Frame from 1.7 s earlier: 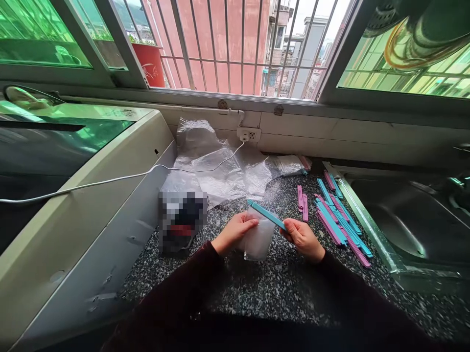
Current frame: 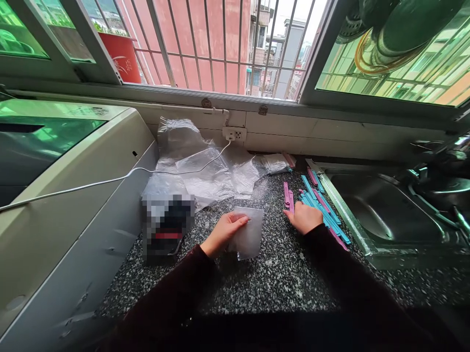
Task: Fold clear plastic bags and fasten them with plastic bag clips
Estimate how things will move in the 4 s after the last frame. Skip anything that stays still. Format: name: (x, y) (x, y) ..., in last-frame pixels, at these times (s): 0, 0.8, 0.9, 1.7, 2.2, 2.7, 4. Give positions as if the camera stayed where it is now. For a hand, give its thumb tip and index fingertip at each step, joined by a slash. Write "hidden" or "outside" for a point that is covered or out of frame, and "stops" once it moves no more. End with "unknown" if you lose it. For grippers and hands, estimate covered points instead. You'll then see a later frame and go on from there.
small folded clear plastic bag: (249, 233) (243, 232) (244, 233) (244, 236) (244, 239) (245, 243) hidden
pink bag clip: (292, 201) (255, 216) (254, 218) (254, 221) (253, 217) (253, 219) (270, 214)
left hand: (252, 218)/(252, 219) (246, 216)/(248, 213) (247, 218)/(248, 215) (248, 213)/(247, 219) (252, 218)/(255, 219) (245, 210)/(250, 223) unknown
right hand: (285, 209)/(295, 209) (269, 218)/(271, 227) (269, 220)/(271, 230) (263, 227)/(265, 220) (266, 225)/(264, 223) (266, 225)/(262, 223) (277, 215)/(276, 212)

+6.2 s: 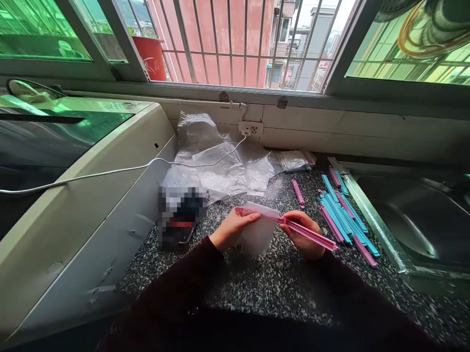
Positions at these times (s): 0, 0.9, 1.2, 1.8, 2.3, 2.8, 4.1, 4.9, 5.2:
small folded clear plastic bag: (258, 230) (260, 232) (260, 232) (264, 231) (265, 227) (263, 229) (259, 232) (259, 229) (271, 224)
pink bag clip: (281, 220) (265, 217) (262, 219) (265, 216) (267, 208) (265, 209) (268, 218) (268, 216) (278, 206)
left hand: (263, 214)/(264, 216) (265, 216)/(267, 220) (268, 222)/(267, 220) (269, 221)/(269, 217) (264, 215)/(263, 215) (263, 213)/(263, 212) (264, 214)/(256, 220) (262, 212)/(257, 218) (270, 228)/(262, 230)
right hand: (280, 225)/(283, 218) (284, 227)/(284, 221) (283, 227)/(281, 222) (285, 223)/(283, 217) (287, 219)/(284, 214) (285, 220)/(283, 214) (276, 225)/(278, 230) (279, 224)/(280, 229) (288, 216)/(290, 223)

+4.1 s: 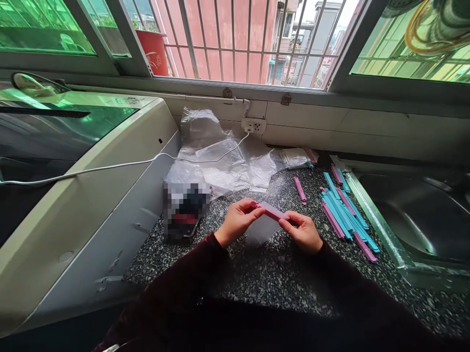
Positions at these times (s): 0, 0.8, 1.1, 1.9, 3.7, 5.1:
small folded clear plastic bag: (261, 226) (261, 223) (273, 218) (262, 223) hidden (297, 159)
pink bag clip: (271, 212) (271, 211) (280, 201) (271, 211) hidden (312, 157)
large clear plastic bag: (223, 165) (223, 165) (223, 165) (223, 165) (236, 164) (286, 247)
left hand: (267, 209)/(258, 215) (265, 207)/(260, 213) (272, 222)/(265, 225) (263, 205)/(262, 208) (244, 150)/(245, 150) (260, 298)/(252, 295)
right hand: (278, 220)/(280, 225) (281, 219)/(282, 224) (291, 211)/(291, 218) (274, 225)/(279, 231) unknown

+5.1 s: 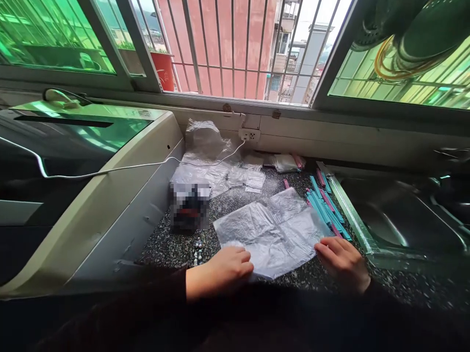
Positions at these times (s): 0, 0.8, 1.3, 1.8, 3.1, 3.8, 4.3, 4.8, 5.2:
large clear plastic bag: (272, 233) (267, 253) (239, 242) (232, 245) (267, 212) (257, 223) (255, 230) (256, 231) (263, 226)
left hand: (250, 273)/(244, 273) (256, 209)/(251, 211) (222, 213)/(217, 211) (215, 207)/(207, 209) (233, 187)/(228, 186) (230, 241)/(235, 244) (227, 247)/(234, 249) (225, 249)/(225, 253) (230, 251)/(231, 242)
right hand: (318, 245)/(315, 246) (304, 242)/(311, 249) (274, 226)/(280, 233) (267, 220)/(275, 231) (313, 195)/(320, 187) (279, 226)/(276, 223) (230, 207)/(232, 207) (235, 207)/(233, 201) (234, 228)/(231, 221)

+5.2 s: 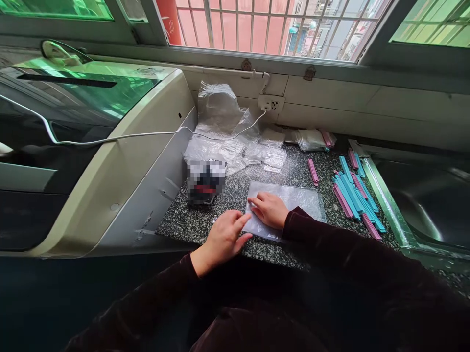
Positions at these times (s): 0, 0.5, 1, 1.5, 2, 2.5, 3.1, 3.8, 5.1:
large clear plastic bag: (286, 208) (285, 211) (286, 215) (281, 212) (282, 208) (285, 197) (283, 196) (285, 189) (289, 215)
left hand: (248, 231)/(249, 222) (253, 235)/(253, 233) (254, 238)/(256, 237) (249, 230)/(255, 228) (238, 210)/(245, 208) (246, 196)/(244, 202) (249, 191)/(244, 196) (270, 182)/(267, 175) (291, 206)/(287, 206)
right hand: (252, 207)/(248, 200) (268, 230)/(262, 221) (313, 222)/(307, 216) (299, 244)/(297, 226) (319, 226)/(310, 224) (318, 209)/(318, 218) (309, 201)/(313, 202) (299, 189)/(300, 195) (309, 174)/(309, 182)

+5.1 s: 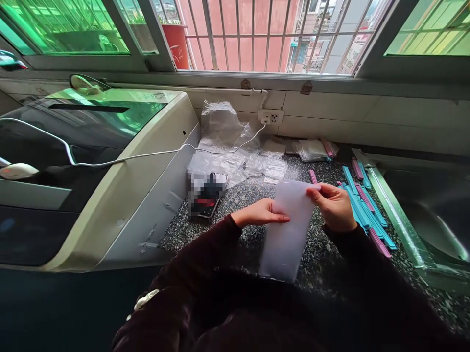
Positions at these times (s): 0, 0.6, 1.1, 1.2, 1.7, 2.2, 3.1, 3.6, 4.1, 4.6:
large clear plastic bag: (286, 231) (274, 209) (268, 222) (268, 222) (265, 229) (263, 233) (259, 228) (260, 230) (266, 237) (265, 242)
blue bag clip: hidden hidden (350, 195) (354, 201) (353, 198) (284, 197) (279, 191) (280, 195) (285, 199) (281, 201)
left hand: (289, 221)/(286, 220) (274, 197)/(273, 201) (273, 191)/(272, 192) (275, 193)/(273, 192) (275, 195)/(276, 194) (274, 199)/(274, 199) (269, 186)/(266, 193) (270, 188)/(266, 196) (279, 204)/(282, 201) (281, 206)/(286, 205)
right hand: (305, 189)/(307, 196) (279, 219)/(282, 226) (338, 197)/(338, 202) (356, 205)/(361, 208) (359, 195)/(359, 197) (304, 200)/(298, 205) (314, 193)/(308, 198) (309, 199)/(308, 199) (298, 209)/(296, 207) (295, 211)/(293, 208)

